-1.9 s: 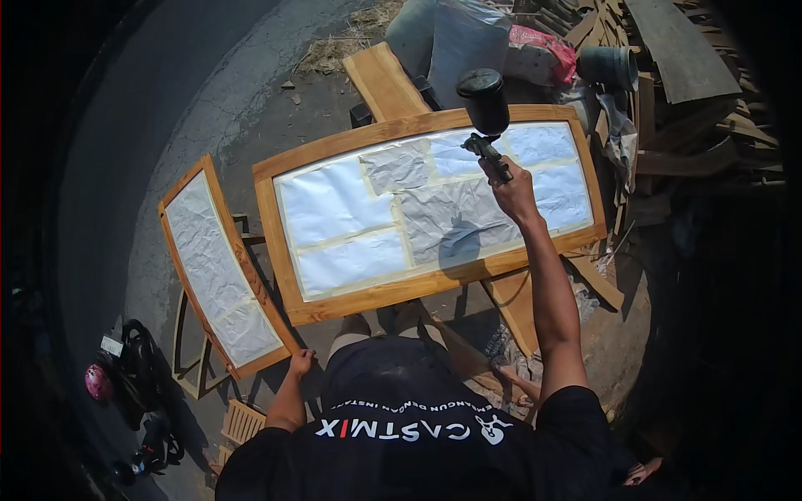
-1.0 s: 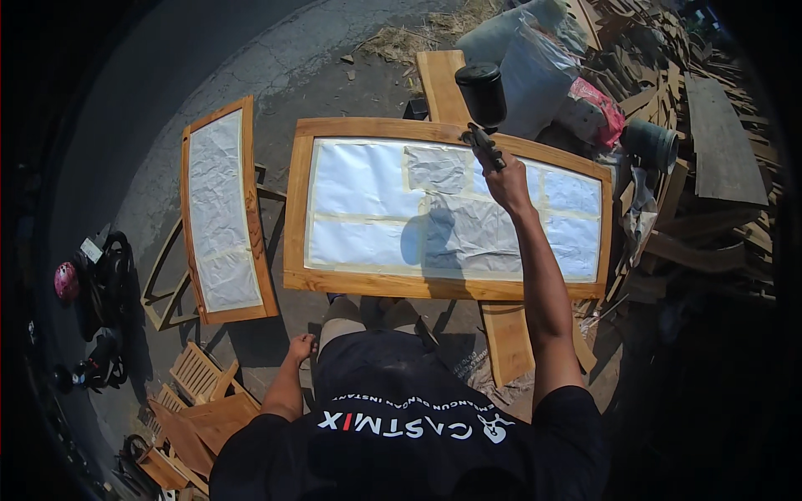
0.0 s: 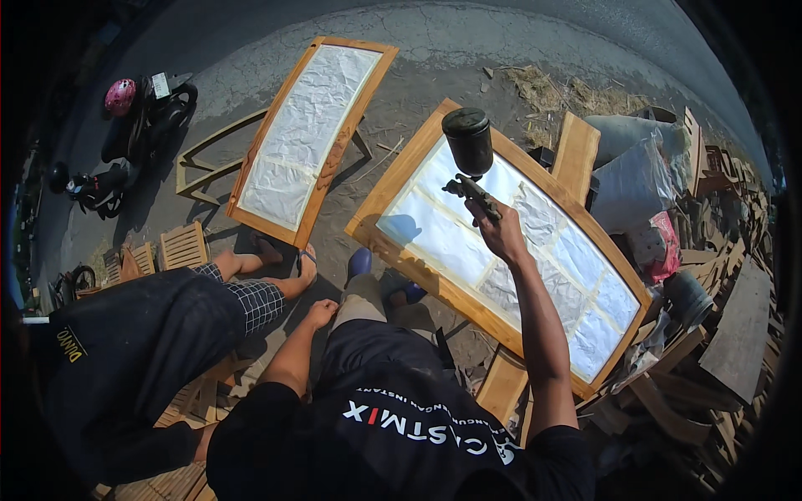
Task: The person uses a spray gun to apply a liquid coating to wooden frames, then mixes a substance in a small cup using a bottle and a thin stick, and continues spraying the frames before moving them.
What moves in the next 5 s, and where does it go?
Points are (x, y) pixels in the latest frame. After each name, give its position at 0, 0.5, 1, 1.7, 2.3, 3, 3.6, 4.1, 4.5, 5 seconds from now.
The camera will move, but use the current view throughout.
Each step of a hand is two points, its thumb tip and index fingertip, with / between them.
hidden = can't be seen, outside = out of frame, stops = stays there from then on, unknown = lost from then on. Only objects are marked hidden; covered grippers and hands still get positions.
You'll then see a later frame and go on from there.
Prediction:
spray gun with metal paint cup: (471, 165) (430, 214) (387, 256) (566, 403) (584, 437) (671, 406) (666, 358) (684, 327) (691, 310) (724, 283)
round paint cup lid: (465, 121) (423, 168) (381, 215) (599, 389) (608, 428) (694, 404) (681, 337) (700, 309) (705, 293) (743, 266)
red air hose: hidden hidden (464, 397) hidden hidden (590, 453) (611, 423) (625, 400) (636, 372) (647, 340)
left hand: (335, 303)/(336, 306) (330, 298)/(330, 298) (299, 303)/(302, 305) (321, 297)/(322, 299) (391, 386)/(388, 387) (528, 418)/(521, 405) (494, 410)/(483, 401) (529, 408)/(520, 403) (641, 363)/(640, 344) (578, 353)/(574, 352)
right hand: (472, 207)/(477, 211) (426, 259)/(436, 260) (385, 303)/(393, 296) (539, 413)/(531, 416) (565, 448)/(556, 448) (648, 417)/(642, 412) (653, 380)/(650, 378) (672, 346)/(668, 343) (679, 333)/(672, 331) (717, 302)/(708, 303)

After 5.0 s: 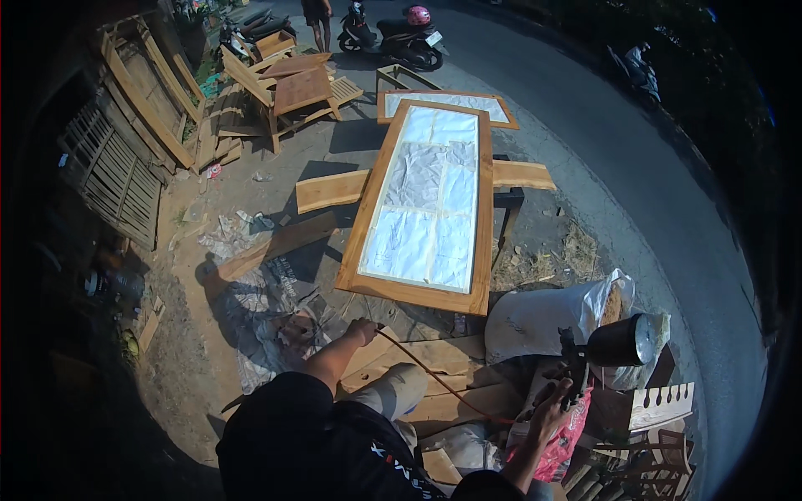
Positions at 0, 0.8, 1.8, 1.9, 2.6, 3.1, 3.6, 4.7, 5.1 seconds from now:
spray gun with metal paint cup: (595, 351) (468, 236) (389, 197) (382, 203) (386, 175) (404, 123) (408, 118) (407, 277) (360, 370)
round paint cup lid: (644, 338) (462, 204) (360, 174) (354, 183) (360, 155) (385, 103) (390, 100) (381, 247) (333, 356)
red air hose: (432, 374) (428, 328) (442, 339) (445, 348) (456, 292) (453, 233) (450, 225) (438, 433) hidden
left hand: (371, 335)/(369, 334) (348, 346)/(341, 359) (365, 418)/(371, 431) (360, 421)/(370, 433) (359, 349)/(366, 365) (378, 303)/(371, 324) (375, 300)/(378, 311) (398, 460)/(387, 457) (383, 385)/(339, 377)
right hand: (568, 378)/(551, 378) (480, 270)/(485, 277) (404, 223)/(416, 225) (401, 228)/(412, 230) (403, 194)/(413, 198) (412, 137)/(418, 147) (417, 133)/(425, 142) (440, 311)/(436, 313) (409, 391)/(393, 381)

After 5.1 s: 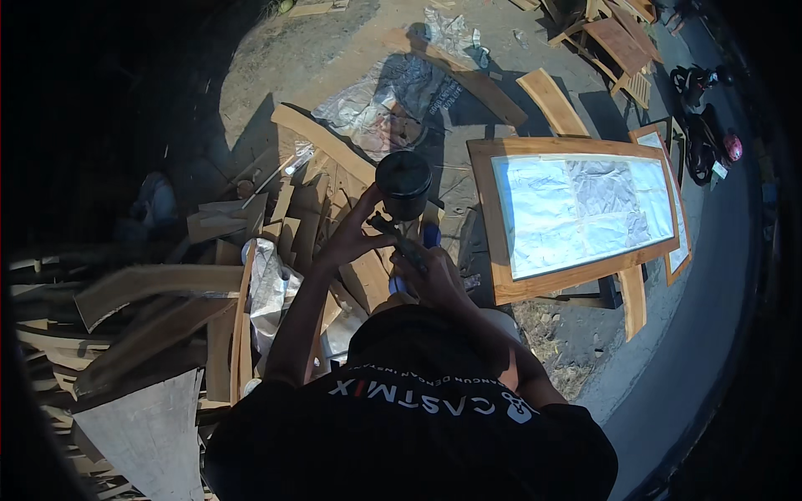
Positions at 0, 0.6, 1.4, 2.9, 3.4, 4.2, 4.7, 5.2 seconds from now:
spray gun with metal paint cup: (401, 207) (304, 101) outside outside outside outside stops
round paint cup lid: (403, 174) (285, 80) outside outside outside outside stops
left hand: (394, 235)/(384, 190) (324, 89)/(301, 83) (295, 4)/outside outside outside outside stops
right hand: (398, 263)/(403, 244) (351, 137)/(349, 98) outside outside outside outside outside outside

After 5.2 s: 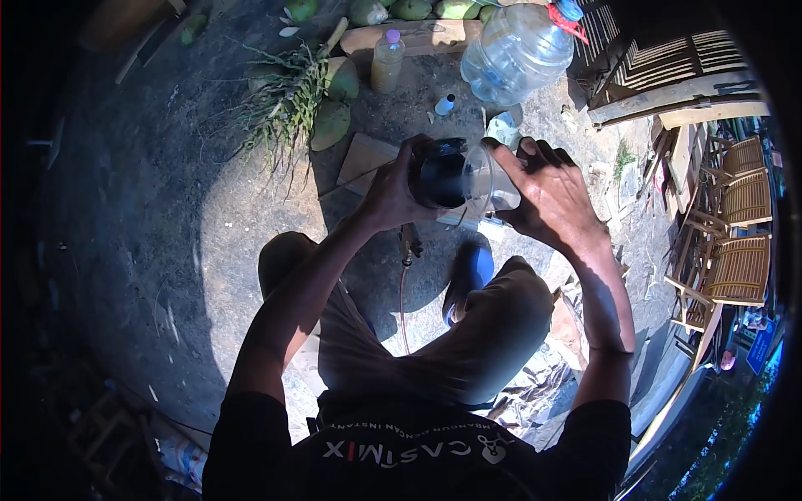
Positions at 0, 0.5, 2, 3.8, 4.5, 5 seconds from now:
round paint cup lid: (442, 148) (434, 146) (445, 195) stops
red air hose: (403, 311) (418, 289) (407, 303) stops
clear plastic cup: (489, 179) (500, 161) (492, 102) stops
small white bottle: (445, 105) (445, 105) (445, 105) (474, 168) (467, 169) (463, 170)
left hand: (445, 213)/(427, 136) (438, 201)/(427, 137) (433, 208)/(429, 179) (452, 164)/(455, 148) (447, 179)/(448, 151) (446, 180)/(446, 154)
right hand: (512, 198)/(498, 146) (480, 183)/(495, 147) (452, 184)/(454, 180) (469, 181)/(478, 161) (477, 181)/(474, 158) (477, 181)/(471, 158)

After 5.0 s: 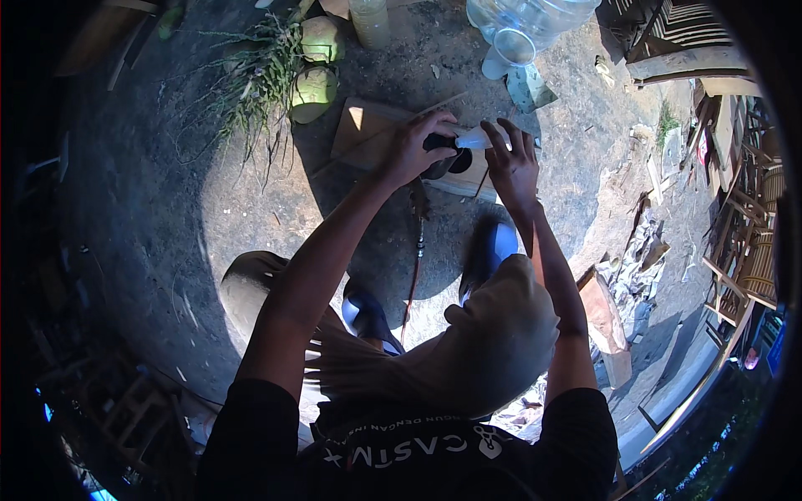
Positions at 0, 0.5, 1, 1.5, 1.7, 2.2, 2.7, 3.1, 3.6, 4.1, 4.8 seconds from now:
red air hose: (411, 298) (411, 298) (411, 298) (411, 298) (411, 298) (411, 298) (411, 298) (411, 298) (411, 298) (411, 298) (417, 275)
small white bottle: (474, 139) (472, 140) (478, 141) (477, 138) (473, 136) (468, 137) (466, 137) (473, 137) (478, 139) (472, 128) (455, 70)
left hand: (454, 151)/(452, 119) (452, 153)/(450, 121) (433, 148)/(449, 123) (440, 149)/(443, 117) (439, 147)/(436, 113) (445, 150)/(443, 116) (447, 150)/(443, 116) (434, 144)/(448, 117) (435, 142)/(454, 117) (447, 131)/(448, 106) (450, 174)/(427, 129)
right hand: (494, 150)/(485, 123) (495, 153)/(485, 125) (489, 154)/(488, 128) (485, 152)/(486, 126) (484, 149)/(483, 123) (489, 148)/(481, 122) (487, 150)/(480, 122) (482, 150)/(483, 124) (479, 151)/(482, 127) (467, 141)/(469, 115) (444, 81)/(454, 66)

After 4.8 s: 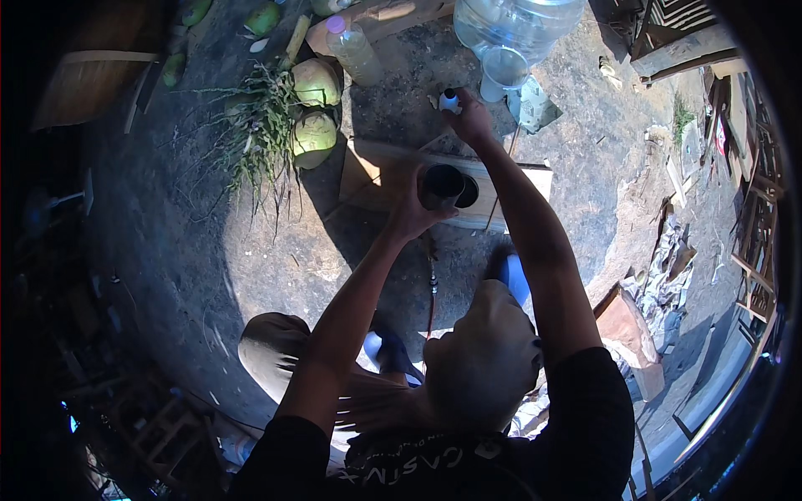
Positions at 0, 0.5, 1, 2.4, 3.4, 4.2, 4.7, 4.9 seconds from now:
spray gun with metal paint cup: (440, 187) (426, 191) (420, 190) (441, 207) (411, 188) (388, 216) outside hidden
red air hose: (431, 313) (430, 312) (421, 326) (407, 342) (417, 340) (431, 332) outside outside
thin stirring stick: (501, 185) (495, 194) (499, 191) (508, 201) (549, 189) (507, 170) hidden hidden
left hand: (456, 212)/(430, 166) (444, 213)/(426, 179) (440, 227)/(425, 177) (453, 243)/(436, 183) (431, 221)/(409, 170) (423, 248)/(394, 194) outside unknown
right hand: (444, 111)/(453, 93) (497, 154)/(506, 148) (506, 163)/(517, 169) (496, 218)/(482, 209) (578, 178)/(574, 170) (444, 197)/(454, 155) unknown

